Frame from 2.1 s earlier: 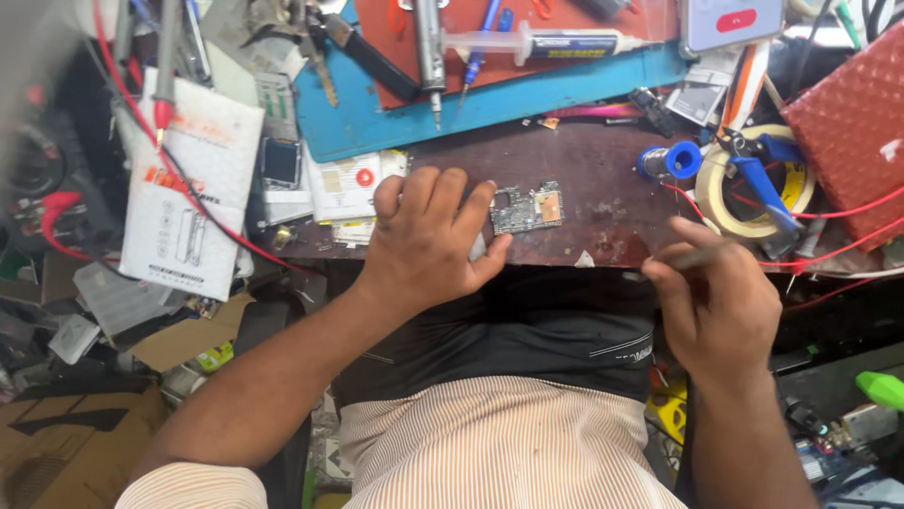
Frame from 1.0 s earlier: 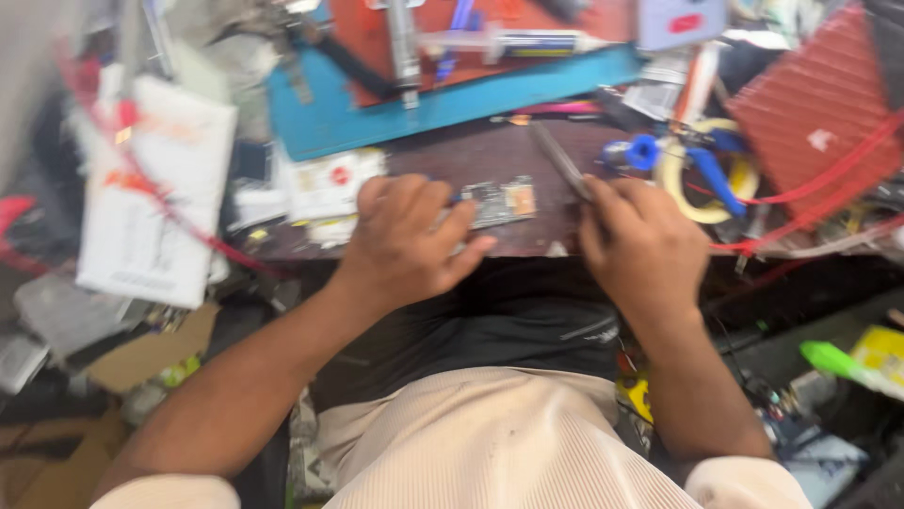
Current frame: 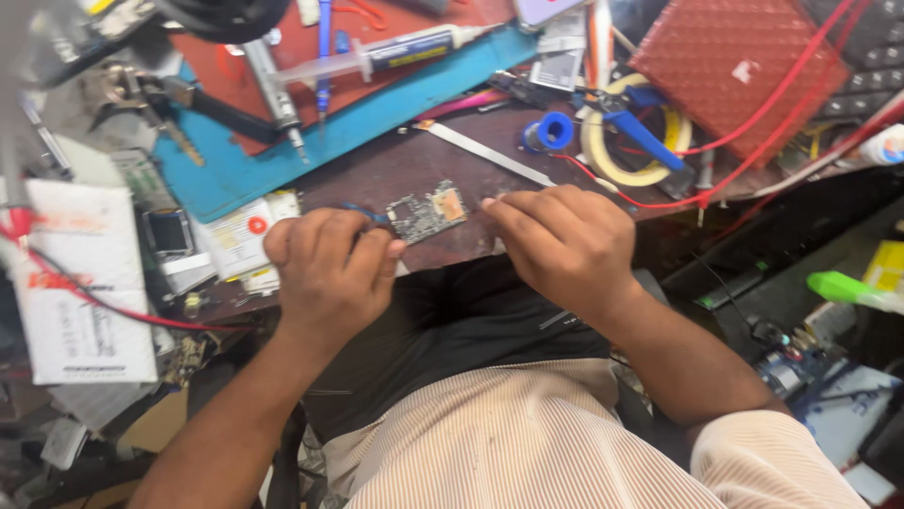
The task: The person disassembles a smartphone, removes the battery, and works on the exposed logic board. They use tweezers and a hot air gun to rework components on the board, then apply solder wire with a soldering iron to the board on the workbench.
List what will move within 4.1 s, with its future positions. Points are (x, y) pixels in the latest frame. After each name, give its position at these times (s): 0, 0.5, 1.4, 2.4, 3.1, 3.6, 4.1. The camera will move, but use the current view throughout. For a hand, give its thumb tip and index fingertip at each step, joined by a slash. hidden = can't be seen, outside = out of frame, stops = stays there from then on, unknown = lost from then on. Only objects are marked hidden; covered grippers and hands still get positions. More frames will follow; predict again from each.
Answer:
white padded envelope: (82, 283) (82, 283) (82, 283) (82, 283) (82, 283) (86, 238) (17, 268)
left hand: (399, 243)/(382, 232) (394, 240)/(388, 224) (432, 265)/(397, 221) (467, 306)/(463, 287) (211, 279)/(46, 265) (198, 313)/(69, 259) (131, 315)/(43, 283)
right hand: (507, 218)/(487, 203) (496, 244)/(481, 241) (537, 277)/(551, 185) (492, 317)/(529, 315) (472, 365)/(484, 348) (372, 373)/(382, 354) (259, 373)/(240, 356)

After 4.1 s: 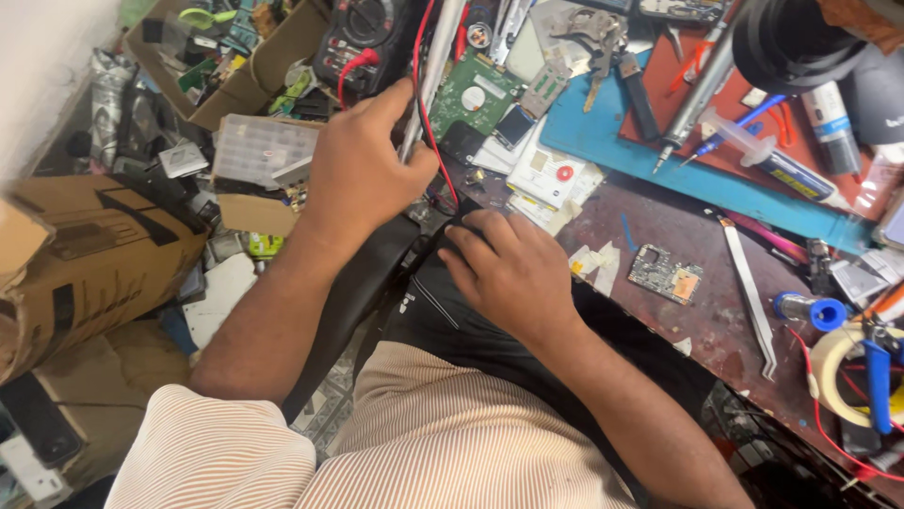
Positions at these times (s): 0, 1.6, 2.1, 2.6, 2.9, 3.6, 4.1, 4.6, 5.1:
white padded envelope: (435, 64) (474, 98) stops
right hand: (444, 254)/(451, 232) (554, 327)/(548, 324) (590, 321)/(587, 318) (578, 317)/(573, 314) (591, 303)/(601, 300) (697, 318)/(718, 309) (892, 391)/outside outside outside

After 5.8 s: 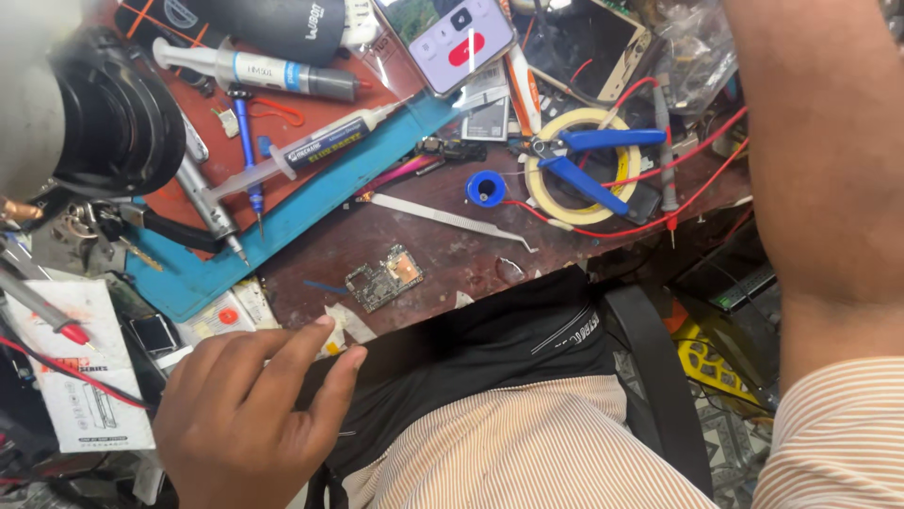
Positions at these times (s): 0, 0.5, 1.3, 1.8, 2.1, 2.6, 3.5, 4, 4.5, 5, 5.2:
desoldering wick spool with yellow label: hidden hidden (476, 337) (457, 433) (455, 435) (428, 398) (390, 374) (428, 376) (403, 391) (394, 383) (394, 384)
blue-handled flush cutters: (572, 154) (572, 154) (572, 154) (572, 154) (572, 154) (572, 154) (572, 154) (610, 145) (474, 361) (461, 368) (456, 369)
left hand: (349, 346)/(322, 323) (361, 378)/(342, 362) (437, 352)/(440, 319) (466, 392)/(480, 375) (466, 398)/(466, 387) (442, 371)/(440, 358) (422, 356)/(420, 352) (459, 372)/(462, 365) (422, 359)/(421, 361) stops

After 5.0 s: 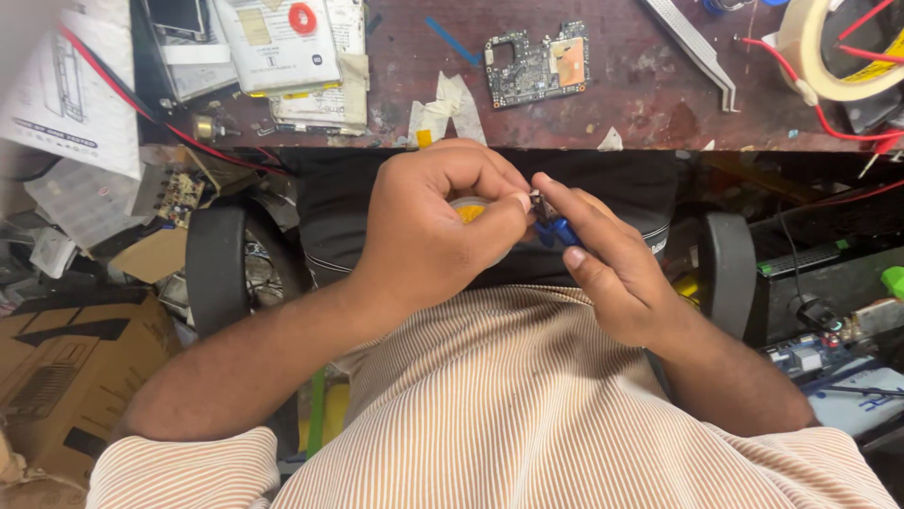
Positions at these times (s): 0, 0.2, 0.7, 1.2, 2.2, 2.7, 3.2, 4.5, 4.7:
desoldering wick spool with yellow label: (472, 216) (469, 217) (462, 217) (457, 217) (487, 215) (495, 214) (494, 221) (489, 229) (489, 233)
blue-handled flush cutters: (555, 228) (549, 226) (545, 225) (540, 223) (558, 215) (573, 218) (574, 224) (699, 165) (695, 162)
left hand: (514, 203)/(511, 208) (510, 204)/(507, 206) (507, 203)/(507, 205) (497, 207)/(502, 206) (530, 193)/(529, 192) (541, 197)/(539, 196) (537, 201)/(536, 199) (536, 228)/(534, 228) (539, 236)/(533, 233)
right hand: (572, 257)/(543, 178) (565, 256)/(535, 178) (556, 252)/(525, 179) (552, 248)/(518, 179) (564, 245)/(546, 171) (573, 251)/(558, 176) (573, 256)/(562, 176) (733, 176)/(700, 138) (730, 167)/(699, 113)

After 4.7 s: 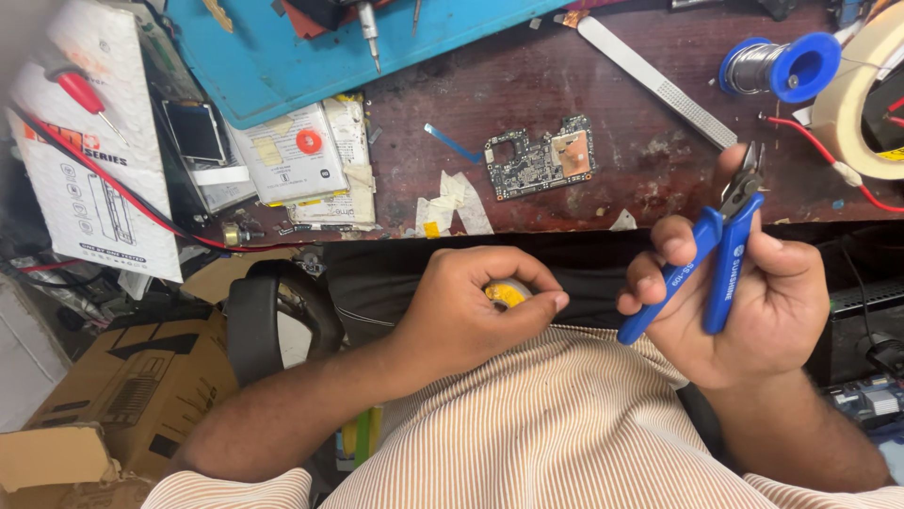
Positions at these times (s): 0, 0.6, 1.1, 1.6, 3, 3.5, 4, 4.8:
desoldering wick spool with yellow label: (507, 297) (514, 304) (526, 308) hidden (483, 305) hidden hidden hidden
blue-handled flush cutters: (720, 238) (702, 236) (700, 243) (609, 367) outside stops
left hand: (557, 302)/(552, 296) (571, 315)/(558, 300) (549, 318)/(554, 306) (532, 352)/(526, 339) (502, 301)/(495, 294) (543, 295)/(526, 295) (540, 303)/(526, 301) (541, 300)/(522, 302)
right hand: (767, 231)/(730, 173) (761, 237)/(728, 158) (743, 274)/(745, 176) (577, 386)/(583, 369) outside unknown

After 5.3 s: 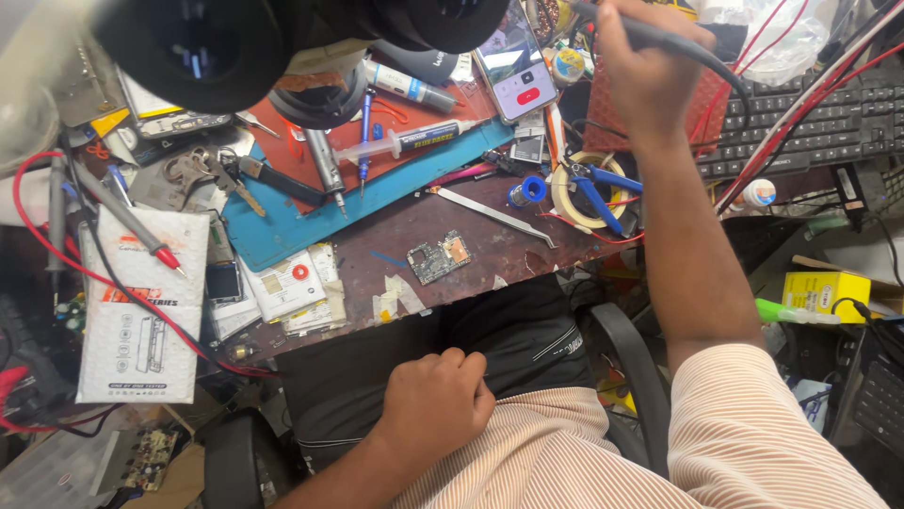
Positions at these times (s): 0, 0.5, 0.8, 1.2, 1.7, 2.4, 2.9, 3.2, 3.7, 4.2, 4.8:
desoldering wick spool with yellow label: hidden hidden hidden (422, 337) (408, 320) (412, 316) (459, 347) (467, 347) (458, 341) (406, 297) (430, 312)
black corded soldering iron: (643, 31) (627, 23) (718, 88) (743, 129) (647, 279) (542, 268) (539, 277) (545, 274) (561, 265) (497, 248) (518, 240)
left hand: (478, 384)/(467, 386) (483, 389)/(468, 390) (470, 363)/(460, 365) (443, 333)/(443, 310) (426, 310)/(423, 289) (425, 292)/(423, 277) (478, 337)/(474, 332) (489, 343)/(478, 312) (479, 332)/(474, 324) (422, 279)/(410, 265) (438, 287)/(433, 274)
right hand: outside outside (751, 60)/(713, 94) (795, 120)/(735, 154) (667, 310)/(656, 270) (553, 298)/(541, 271) (509, 336)/(539, 299) (508, 325)/(540, 309) (516, 306)/(548, 294) (465, 272)/(487, 269) (484, 272)/(500, 268)

